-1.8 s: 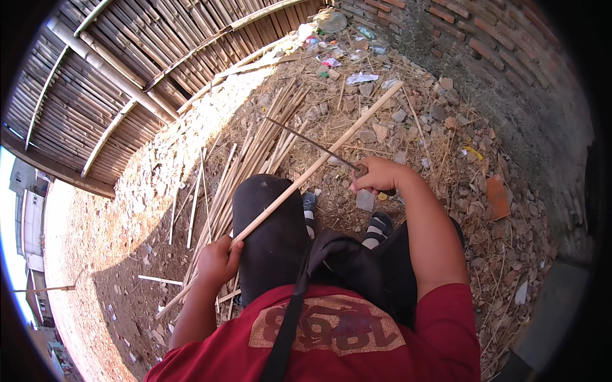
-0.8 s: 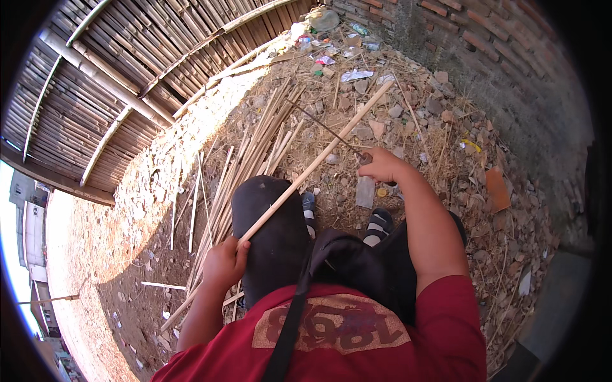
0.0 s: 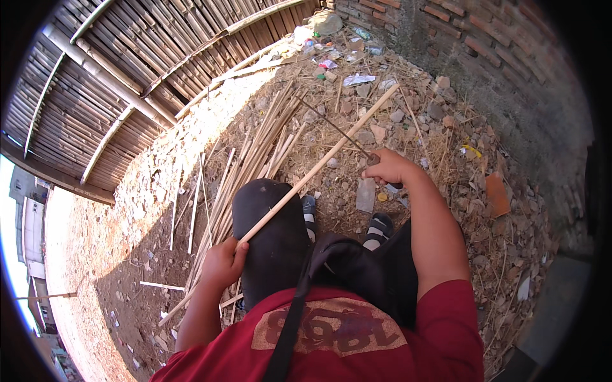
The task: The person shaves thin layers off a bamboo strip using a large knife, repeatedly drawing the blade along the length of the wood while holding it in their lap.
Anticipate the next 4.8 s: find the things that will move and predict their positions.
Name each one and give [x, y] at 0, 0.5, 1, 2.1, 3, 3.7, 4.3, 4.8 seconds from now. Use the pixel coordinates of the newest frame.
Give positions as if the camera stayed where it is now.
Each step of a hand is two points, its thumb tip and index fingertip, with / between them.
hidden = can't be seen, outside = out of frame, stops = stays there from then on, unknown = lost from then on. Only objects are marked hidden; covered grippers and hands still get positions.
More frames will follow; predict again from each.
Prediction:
large knife: [348, 138] [342, 143] [323, 159] [350, 138] [319, 160] [349, 140] [310, 184] [343, 147]
right hand: [363, 177]/[369, 174] [356, 181]/[360, 176] [350, 192]/[356, 184] [363, 178]/[367, 171] [355, 190]/[360, 181] [366, 176]/[370, 171] [356, 190]/[358, 179] [370, 183]/[373, 176]

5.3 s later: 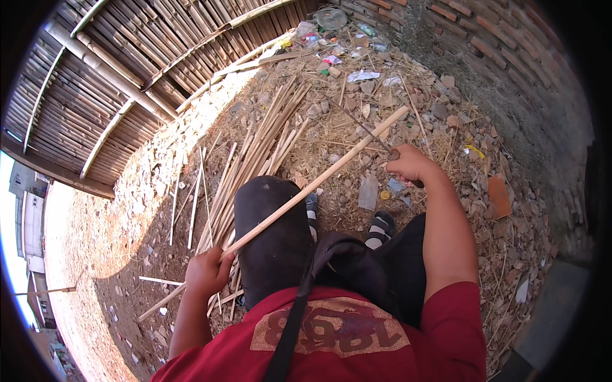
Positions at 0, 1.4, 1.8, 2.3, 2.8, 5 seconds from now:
large knife: [380, 142] [375, 131] [382, 124] [371, 119] [392, 106] [317, 161]
long pale bamboo strip: [277, 213] [273, 212] [278, 208] [283, 199] [284, 202] [309, 173]
left hand: [232, 255]/[219, 262] [223, 256]/[212, 266] [223, 257]/[213, 266] [227, 257]/[218, 267] [240, 252]/[231, 260] [247, 236]/[234, 248]
right hand: [382, 174]/[385, 168] [381, 167]/[387, 165] [388, 162]/[395, 163] [391, 159]/[395, 146] [383, 147]/[384, 147] [351, 189]/[360, 176]

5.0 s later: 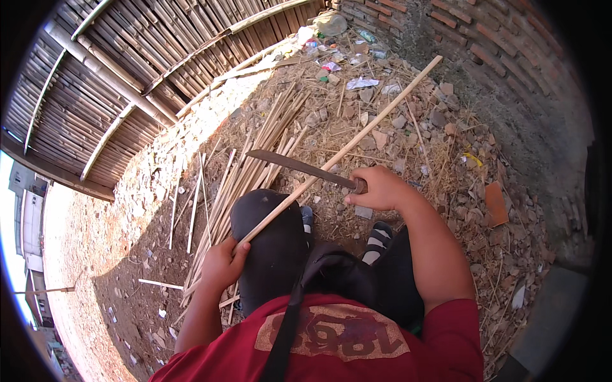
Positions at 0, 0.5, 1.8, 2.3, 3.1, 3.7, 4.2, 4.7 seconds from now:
large knife: [316, 172] [297, 187] [315, 172] [348, 146] [343, 154] [341, 160] [373, 138] [309, 183]
long pale bamboo strip: [308, 183] [299, 177] [296, 195] [297, 193] [299, 196] [299, 194] [301, 200] [301, 192]
left hand: [246, 244]/[234, 255] [242, 245]/[229, 257] [240, 252]/[229, 262] [240, 252]/[229, 263] [240, 252]/[229, 262] [242, 253]/[229, 261] [240, 252]/[226, 260] [241, 260]/[231, 270]
right hand: [349, 201]/[358, 188] [333, 205]/[337, 190] [351, 193]/[357, 180] [365, 188]/[367, 175] [367, 187]/[369, 179] [360, 198]/[362, 189] [377, 176]/[383, 170] [352, 198]/[360, 186]

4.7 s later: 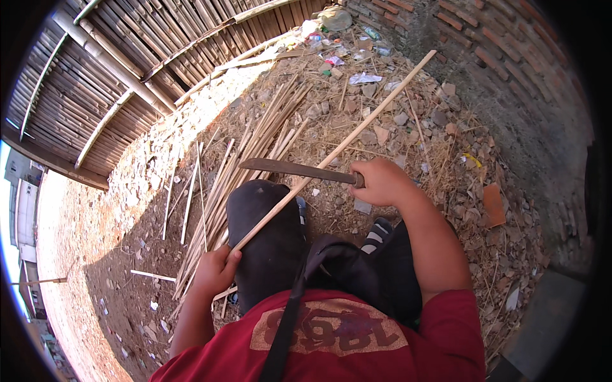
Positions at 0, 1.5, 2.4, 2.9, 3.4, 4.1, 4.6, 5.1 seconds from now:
large knife: [313, 173] [320, 166] [362, 125] [356, 128] [316, 159] [321, 158] [341, 152] [352, 137]
right hand: [356, 190]/[364, 178] [364, 184]/[364, 168] [375, 169]/[376, 161] [374, 167]/[376, 161] [363, 179]/[365, 167] [365, 184]/[365, 169] [365, 189]/[365, 172] [371, 175]/[373, 166]

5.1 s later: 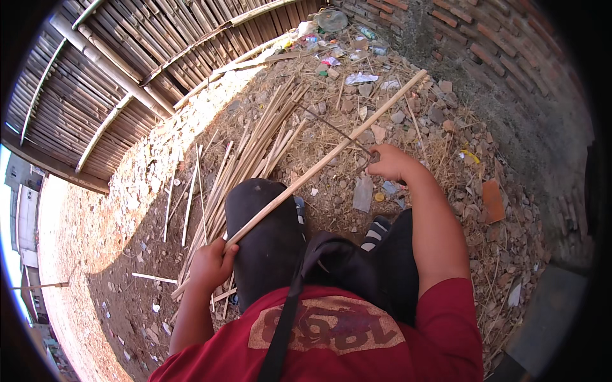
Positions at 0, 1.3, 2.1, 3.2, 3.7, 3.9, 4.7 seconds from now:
large knife: [345, 136] [329, 151] [332, 144] [330, 155] [355, 134] [314, 176] [320, 163]
long pale bamboo strip: [300, 180] [297, 175] [301, 176] [313, 187] [301, 184] [305, 182] [297, 177]
right hand: [366, 173]/[367, 163] [362, 181]/[359, 167] [359, 182]/[360, 171] [364, 190]/[362, 175] [371, 173]/[372, 167] [360, 189]/[361, 177] [361, 182]/[359, 172]

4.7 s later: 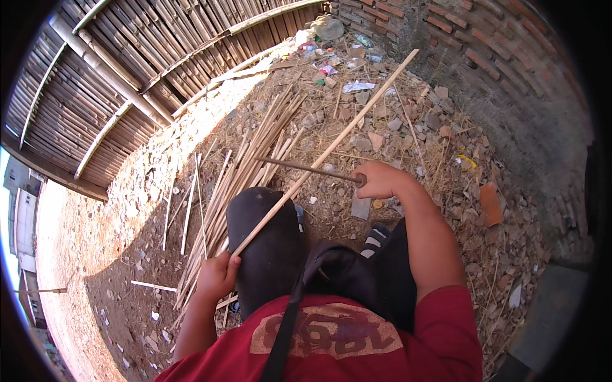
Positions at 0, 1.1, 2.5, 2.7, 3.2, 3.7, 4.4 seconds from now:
large knife: [320, 172] [334, 156] [368, 146] [327, 169] [451, 129] [446, 126] [444, 153]
long pale bamboo strip: [297, 185] [299, 187] [299, 200] [305, 191] [250, 190] [233, 212] hidden
thin bamboo sliver: [200, 202] [200, 202] [200, 202] [200, 202] [200, 202] [200, 202] [194, 222]
left hand: [238, 257]/[227, 266] [239, 257]/[227, 266] [230, 257]/[218, 263] [229, 262]/[218, 270] [200, 266]/[195, 273] [170, 242]/[158, 239] [222, 263]/[208, 261]
right hand: [361, 190]/[359, 181] [361, 189]/[360, 180] [381, 174]/[384, 162] [376, 178]/[376, 160] [430, 137]/[432, 141] [432, 140]/[436, 143] [442, 182]/[446, 182]

